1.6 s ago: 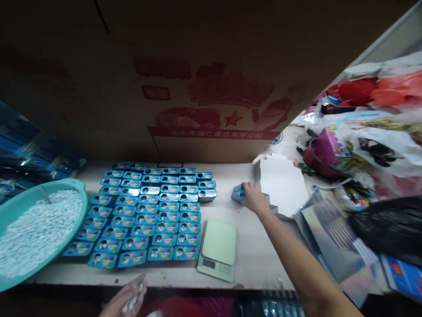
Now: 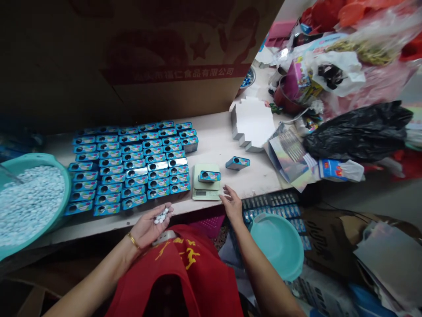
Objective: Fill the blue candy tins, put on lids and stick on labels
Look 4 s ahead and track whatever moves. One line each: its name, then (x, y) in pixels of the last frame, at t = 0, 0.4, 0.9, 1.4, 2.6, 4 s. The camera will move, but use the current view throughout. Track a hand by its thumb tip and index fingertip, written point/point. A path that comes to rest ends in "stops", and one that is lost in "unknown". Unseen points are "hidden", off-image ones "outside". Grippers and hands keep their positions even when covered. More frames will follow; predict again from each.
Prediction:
blue candy tin: (210, 176) (210, 176) (196, 181) (196, 184) (211, 176) (192, 150)
handful of white candies: (162, 216) (163, 212) (182, 183) (180, 187) (178, 188) (173, 220)
left hand: (164, 209)/(169, 204) (165, 204)/(170, 200) (182, 173)/(191, 173) (183, 175)/(186, 176) (180, 179)/(184, 178) (177, 217)/(182, 209)
right hand: (222, 195)/(225, 185) (213, 184)/(216, 173) (206, 190)/(191, 183) (212, 187)/(202, 176) (215, 183)/(218, 174) (220, 203)/(219, 198)

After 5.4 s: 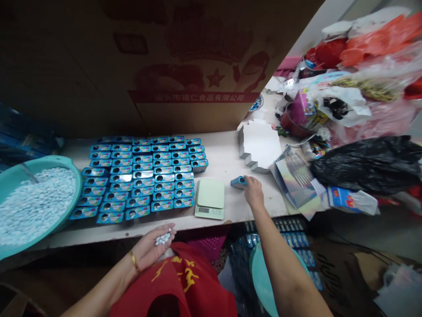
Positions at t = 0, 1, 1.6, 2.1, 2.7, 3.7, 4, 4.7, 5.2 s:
blue candy tin: (240, 182) (214, 199) stops
handful of white candies: (163, 238) (169, 242) (177, 243) (184, 233) (196, 207) (176, 246) (179, 243) (201, 203) (183, 209)
left hand: (169, 231)/(173, 225) (173, 235)/(179, 229) (184, 234)/(186, 234) (189, 224)/(193, 223) (199, 200)/(203, 197) (183, 243)/(190, 232) (188, 241)/(195, 229) (207, 201)/(208, 194) (189, 206)/(191, 200)
right hand: (246, 186)/(246, 176) (240, 216)/(238, 209) (186, 248)/(180, 233) (194, 234)/(188, 226) (217, 199)/(211, 194) (185, 244)/(180, 242) (189, 240)/(183, 237) (217, 196)/(212, 193) (216, 219)/(210, 214)

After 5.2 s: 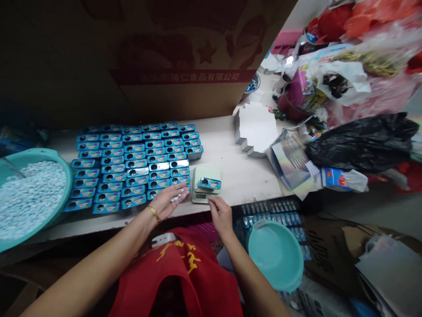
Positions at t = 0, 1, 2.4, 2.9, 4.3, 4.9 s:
pale green digital scale: (206, 185) (206, 185) (206, 185) (206, 185) (210, 182) (268, 174)
handful of white candies: (177, 195) (166, 219) (180, 205) (177, 231) (159, 220) (165, 219)
left hand: (184, 192)/(186, 186) (173, 212)/(175, 205) (185, 194)/(192, 193) (185, 218)/(188, 223) (166, 213)/(169, 209) (171, 211)/(175, 208)
right hand: (211, 202)/(206, 198) (207, 184)/(205, 180) (209, 185)/(204, 181) (196, 228)/(190, 220) (196, 196)/(195, 183) (243, 180)/(242, 171)

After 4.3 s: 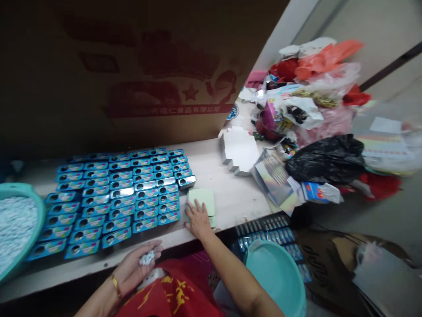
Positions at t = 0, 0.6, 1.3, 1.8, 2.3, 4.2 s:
pale green digital scale: (202, 206) (257, 193) stops
teal basin of white candies: (13, 229) (13, 229) (13, 229) (13, 229) outside outside
handful of white candies: (147, 258) (155, 256) (122, 251) hidden hidden hidden
left hand: (156, 247)/(159, 242) (161, 245)/(165, 240) (126, 237)/(131, 235) unknown
right hand: (188, 223)/(187, 209) (234, 202)/(232, 192) (152, 259)/(141, 247) (160, 263)/(154, 256) unknown

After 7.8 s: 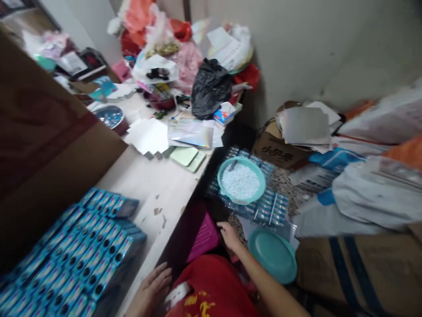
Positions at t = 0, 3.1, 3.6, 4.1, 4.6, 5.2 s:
metal bowl of blue lids: hidden (203, 234) (165, 205) (170, 202) stops
handful of blue lids: hidden hidden hidden (166, 209) (91, 264) (73, 299)
left hand: (163, 272)/(166, 265) outside outside (91, 288)/(108, 274) (89, 250)/(96, 247) (70, 282)/(78, 271)
right hand: (221, 230)/(216, 228) (207, 260)/(214, 258) (172, 218)/(179, 201) (165, 216)/(163, 210) (95, 268)/(81, 259) (80, 283)/(77, 284)

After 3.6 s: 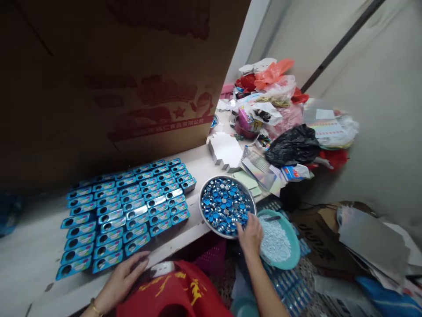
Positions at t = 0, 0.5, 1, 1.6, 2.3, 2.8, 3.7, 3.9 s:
handful of blue lids: hidden (224, 210) (184, 210) (164, 222) (162, 208) (155, 210) (155, 209) (151, 205)
left hand: (149, 262)/(154, 253) (190, 226)/(192, 225) (184, 200)/(190, 202) (167, 210)/(172, 207) (164, 199)/(167, 197) (157, 202)/(160, 200) (157, 199)/(156, 197) (152, 199)/(152, 196)
right hand: (235, 222)/(243, 213) (223, 215)/(221, 209) (187, 215)/(182, 202) (172, 215)/(168, 214) (167, 199)/(163, 197) (185, 184)/(186, 183) (159, 198)/(156, 198) (176, 183)/(174, 182)

